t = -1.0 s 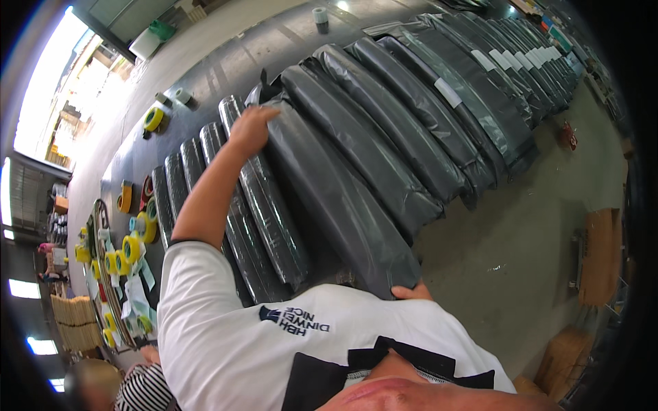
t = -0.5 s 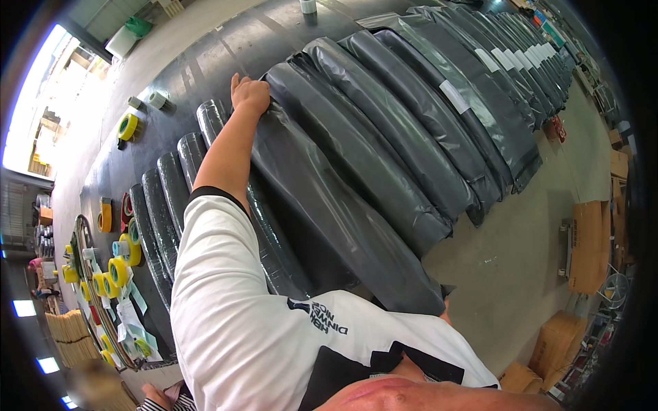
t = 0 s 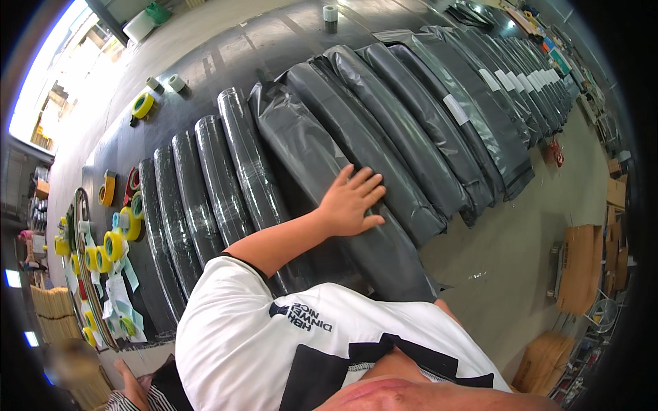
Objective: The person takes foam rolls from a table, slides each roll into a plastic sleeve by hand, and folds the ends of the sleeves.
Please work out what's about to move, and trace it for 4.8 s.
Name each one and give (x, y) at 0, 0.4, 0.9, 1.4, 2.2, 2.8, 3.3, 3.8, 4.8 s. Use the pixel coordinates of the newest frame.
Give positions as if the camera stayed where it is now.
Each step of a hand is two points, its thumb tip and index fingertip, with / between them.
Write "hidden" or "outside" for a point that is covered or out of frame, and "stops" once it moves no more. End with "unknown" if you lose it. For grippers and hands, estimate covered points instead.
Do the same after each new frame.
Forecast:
foam roll in gray plastic sleeve: (337, 185) (337, 186) (331, 185) (334, 197) (331, 203) (337, 205) (343, 228) (343, 221) (324, 191)
left hand: (380, 218)/(382, 187) (374, 228)/(342, 201) (378, 289)/(370, 298) (383, 309)/(365, 319) (338, 301)/(344, 305) (342, 301)/(346, 303) (365, 338)/(367, 331) (351, 313)/(362, 301) (345, 299)/(349, 286)
right hand: (403, 269)/(400, 263) (383, 257)/(377, 254) (381, 267)/(376, 266) (372, 272)/(367, 267) (390, 259)/(379, 269) (403, 269)/(407, 265) (366, 329)/(362, 326) (395, 341)/(395, 338) (404, 264)/(404, 264)

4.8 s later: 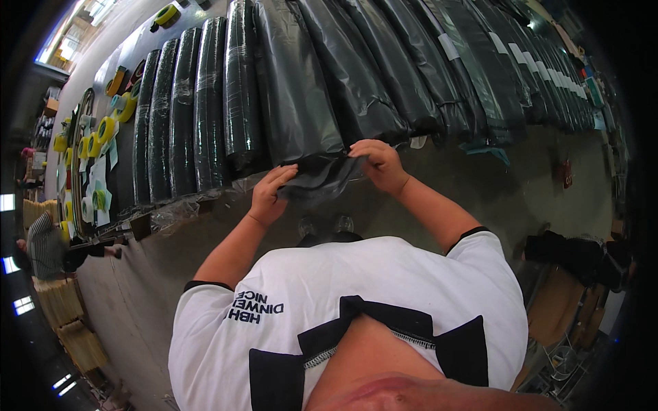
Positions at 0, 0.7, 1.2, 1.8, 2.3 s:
foam roll in gray plastic sleeve: (295, 80) (296, 70) (300, 64) (300, 56) (300, 56)
bunch of film-wrapped black foam rolls: (184, 106) (184, 106) (184, 106) (184, 106) (199, 109)
left hand: (290, 188)/(296, 173) (293, 154)/(289, 148) (331, 116)/(295, 107) (224, 77)/(201, 65) (162, 134)/(145, 132)
right hand: (357, 163)/(356, 161) (347, 124)/(349, 120) (347, 135)/(347, 134) (303, 179)/(303, 163) (246, 87)/(269, 65)

